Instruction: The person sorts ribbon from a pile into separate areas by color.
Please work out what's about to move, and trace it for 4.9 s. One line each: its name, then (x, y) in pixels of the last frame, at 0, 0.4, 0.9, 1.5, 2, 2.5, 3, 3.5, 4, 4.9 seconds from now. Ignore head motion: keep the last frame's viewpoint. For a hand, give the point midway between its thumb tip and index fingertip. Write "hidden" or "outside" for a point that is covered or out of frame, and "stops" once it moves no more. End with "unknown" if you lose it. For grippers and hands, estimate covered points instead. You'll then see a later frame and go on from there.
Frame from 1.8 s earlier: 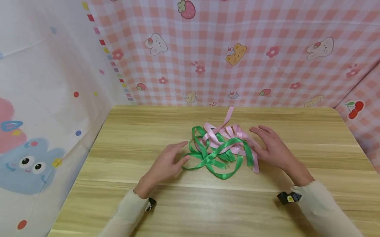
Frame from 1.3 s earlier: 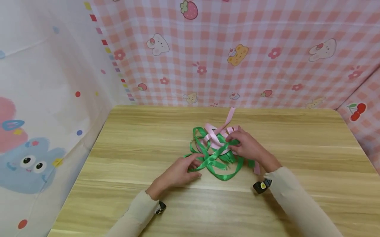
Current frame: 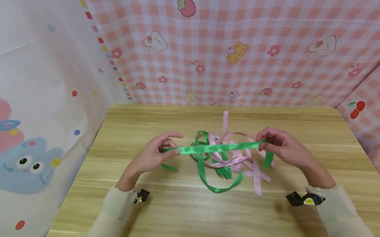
green satin ribbon: (215, 148) (218, 146) (222, 145) (221, 141) (219, 131) (217, 119) stops
left hand: (181, 143) (172, 140) (161, 138) (147, 133) (145, 125) (149, 118) (150, 116) (151, 116) (147, 115) (185, 131)
right hand: (254, 143) (263, 142) (276, 144) (290, 139) (291, 129) (283, 115) (279, 116) (279, 116) (274, 114) (222, 156)

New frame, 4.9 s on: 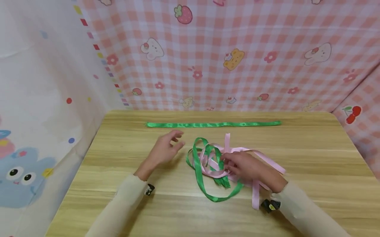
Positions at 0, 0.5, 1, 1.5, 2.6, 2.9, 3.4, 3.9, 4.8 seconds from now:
green satin ribbon: (195, 149) (207, 149) (210, 149) (210, 147) (217, 173) (217, 175) (223, 171) (228, 160) (221, 151)
left hand: (183, 137) (204, 145) (207, 141) (193, 140) (212, 162) (205, 163) (174, 158) (152, 149) (139, 142)
right hand: (221, 163) (222, 159) (212, 144) (224, 141) (221, 163) (224, 166) (257, 166) (283, 158) (299, 149)

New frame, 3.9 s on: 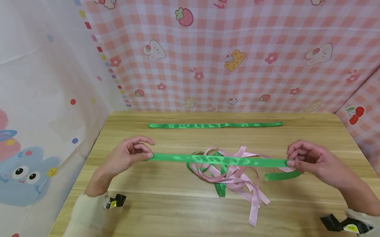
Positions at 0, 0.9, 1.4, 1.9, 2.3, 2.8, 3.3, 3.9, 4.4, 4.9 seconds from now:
green satin ribbon: (229, 161) (223, 152) (220, 146) (217, 133) (216, 131) stops
left hand: (154, 149) (141, 143) (142, 139) (147, 129) (148, 127) (149, 127) (149, 127) (147, 126) (156, 128) (191, 143)
right hand: (284, 159) (301, 149) (293, 142) (282, 129) (278, 127) (280, 126) (280, 125) (281, 124) (273, 123) (226, 145)

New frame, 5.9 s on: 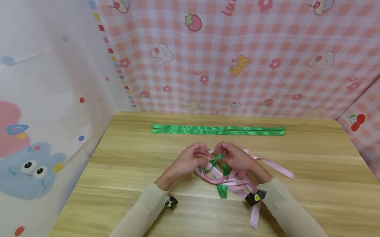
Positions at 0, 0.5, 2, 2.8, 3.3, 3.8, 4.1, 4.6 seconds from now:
green satin ribbon: (219, 157) (228, 149) (224, 167) (225, 169) (225, 171) (223, 166) (223, 162) (225, 160)
left hand: (207, 153) (223, 151) (216, 159) (208, 162) (196, 160) (173, 154) (166, 151) (159, 149)
right hand: (215, 154) (226, 149) (228, 161) (226, 161) (231, 167) (262, 164) (277, 160) (295, 159)

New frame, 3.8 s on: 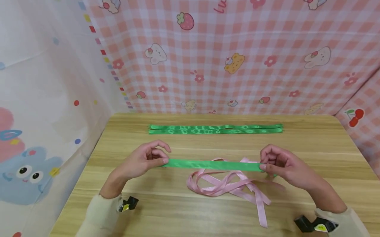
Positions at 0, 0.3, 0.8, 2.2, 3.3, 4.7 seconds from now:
green satin ribbon: (221, 165) (221, 161) (223, 159) (220, 154) (216, 136) (215, 135)
left hand: (169, 155) (163, 152) (155, 150) (146, 148) (148, 133) (148, 132)
right hand: (258, 163) (274, 159) (293, 157) (292, 152) (281, 134) (281, 132)

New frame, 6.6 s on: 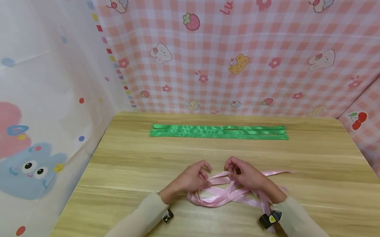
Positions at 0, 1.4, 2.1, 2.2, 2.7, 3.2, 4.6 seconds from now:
pink satin ribbon: (220, 175) (223, 162) stops
left hand: (210, 175) (200, 150) (197, 150) (191, 148) (170, 148) (159, 148) (148, 150)
right hand: (224, 170) (252, 158) (229, 157) (235, 156) (261, 155) (283, 160) (296, 158)

